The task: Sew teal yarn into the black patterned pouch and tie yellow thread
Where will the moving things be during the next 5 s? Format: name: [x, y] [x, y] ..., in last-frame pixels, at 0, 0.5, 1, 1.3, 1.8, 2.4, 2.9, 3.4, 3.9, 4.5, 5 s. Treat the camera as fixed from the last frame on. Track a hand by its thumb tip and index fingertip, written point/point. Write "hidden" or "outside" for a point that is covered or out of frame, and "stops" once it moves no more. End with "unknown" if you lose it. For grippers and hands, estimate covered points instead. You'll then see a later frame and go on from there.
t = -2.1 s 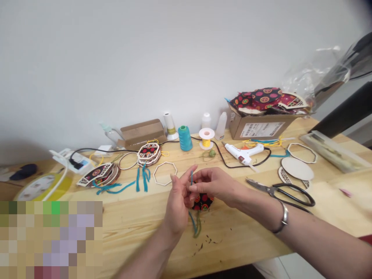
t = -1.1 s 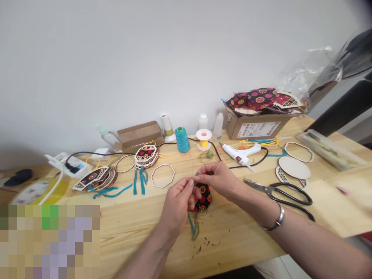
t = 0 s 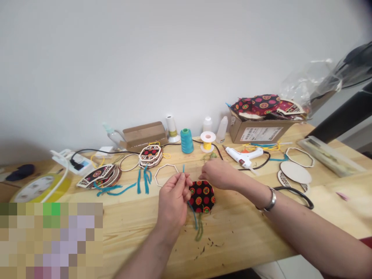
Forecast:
teal yarn strand: [192, 209] [191, 208] [191, 209] [190, 210] [189, 210] [188, 210] [180, 197] [200, 177] [194, 174] stops
left hand: [189, 173]/[190, 176] [189, 173]/[189, 176] [188, 173]/[188, 175] [186, 173]/[187, 176] [185, 173]/[187, 175] [184, 173]/[185, 174] [171, 169]/[176, 172] [201, 179]/[204, 190] [196, 176]/[198, 183] stops
right hand: [200, 177]/[207, 178] [203, 180]/[202, 182] [202, 136]/[206, 145] [196, 172]/[205, 173] [200, 164]/[200, 167] [177, 70]/[180, 69] [220, 183]/[220, 191] [211, 185]/[213, 193] [213, 165]/[210, 170] [203, 188]/[200, 183] [205, 178]/[208, 181]

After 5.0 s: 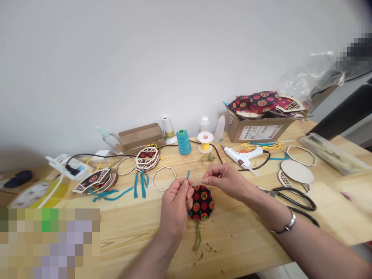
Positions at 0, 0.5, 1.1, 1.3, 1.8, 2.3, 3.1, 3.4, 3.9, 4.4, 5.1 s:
teal yarn strand: [188, 177] [189, 176] [198, 182] [199, 181] [197, 180] [196, 180] [197, 181] [199, 182] [199, 180] [204, 182] [209, 177]
left hand: [189, 179]/[192, 185] [189, 179]/[195, 182] [198, 186]/[201, 197] [199, 186]/[201, 195] [196, 185]/[200, 192] [195, 185]/[199, 194] [196, 184]/[201, 191] [198, 186]/[201, 195] [198, 186]/[200, 199] [200, 188]/[206, 189] [206, 192]/[212, 204]
right hand: [202, 181]/[204, 184] [202, 202]/[203, 210] [203, 181]/[203, 187] [204, 180]/[204, 185] [209, 161]/[204, 176] [200, 179]/[200, 182] [199, 181]/[201, 186] [199, 177]/[203, 183] [199, 186]/[196, 185] [207, 174]/[211, 177] [213, 165]/[219, 170]

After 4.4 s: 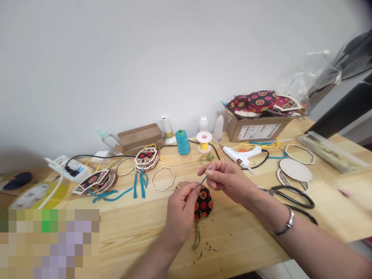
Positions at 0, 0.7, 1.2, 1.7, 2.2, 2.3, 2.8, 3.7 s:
teal yarn strand: [203, 181] [207, 177] [201, 202] [198, 213] [198, 225] [198, 224] [199, 224] [196, 221]
left hand: [199, 187]/[204, 188] [204, 191]/[211, 203] [203, 189]/[207, 194] [199, 187]/[200, 188] [197, 183]/[199, 190] [198, 184]/[201, 191] [202, 187]/[202, 195] [196, 183]/[198, 187]
right hand: [206, 173]/[210, 176] [212, 165]/[217, 169] [209, 224]/[204, 236] [208, 254]/[206, 270] [208, 225]/[202, 229] [203, 189]/[198, 187] [194, 184]/[199, 188] [301, 210]/[285, 206]

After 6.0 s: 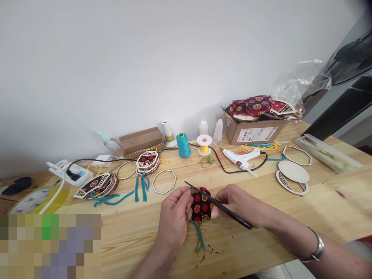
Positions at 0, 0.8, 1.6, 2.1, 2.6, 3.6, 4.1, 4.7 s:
teal yarn strand: [195, 224] [195, 225] [197, 229] [195, 221] [195, 226] [190, 222] [191, 221] [188, 220]
black-handled scissors: [217, 204] [267, 201] stops
left hand: [193, 188]/[194, 194] [181, 182]/[194, 190] [178, 184]/[204, 193] [196, 189]/[207, 189] [201, 195]/[205, 197] [188, 185]/[190, 188] [188, 186]/[190, 191] [182, 184]/[184, 187]
right hand: [209, 215]/[226, 216] [265, 197]/[267, 197] [198, 198]/[196, 193] [202, 189]/[205, 195] [202, 189]/[203, 194] [206, 190]/[207, 193] [175, 120]/[179, 128] [222, 77]/[226, 91]

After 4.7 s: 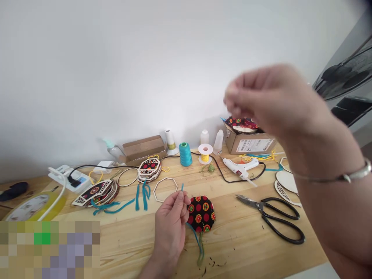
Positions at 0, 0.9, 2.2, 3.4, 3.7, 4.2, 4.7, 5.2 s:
teal yarn strand: [191, 229] [199, 233] [198, 231] [206, 193] [206, 186] [204, 195] [198, 202] [196, 199]
left hand: [186, 192]/[187, 195] [200, 198]/[203, 206] [197, 198]/[200, 204] [201, 199]/[205, 198] [191, 196]/[185, 183] [205, 199]/[212, 212] [198, 190]/[200, 193] [197, 184]/[198, 186]
right hand: [227, 99]/[230, 110] [209, 192]/[208, 200] [199, 200]/[198, 200] [213, 179]/[217, 184] [221, 171]/[225, 177] [209, 208]/[212, 213] [212, 236]/[210, 247] [210, 241]/[207, 252]

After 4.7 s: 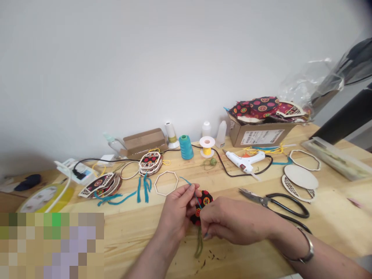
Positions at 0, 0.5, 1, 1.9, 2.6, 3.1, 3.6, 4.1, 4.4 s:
teal yarn strand: [196, 197] [194, 194] [189, 179] [199, 206] [196, 206] [193, 208] [196, 211] stops
left hand: [197, 185]/[199, 188] [196, 179]/[197, 180] [195, 180]/[197, 186] [197, 181]/[196, 189] [192, 181]/[195, 184] [190, 181]/[195, 186] [191, 182]/[196, 187] [194, 183]/[197, 188] [197, 185]/[199, 189]
right hand: [210, 232]/[207, 243] [209, 237]/[205, 247] [197, 179]/[203, 190] [191, 177]/[194, 181] [184, 142]/[186, 145] [185, 113]/[181, 120] [198, 76]/[190, 87] outside [200, 95]/[201, 100]

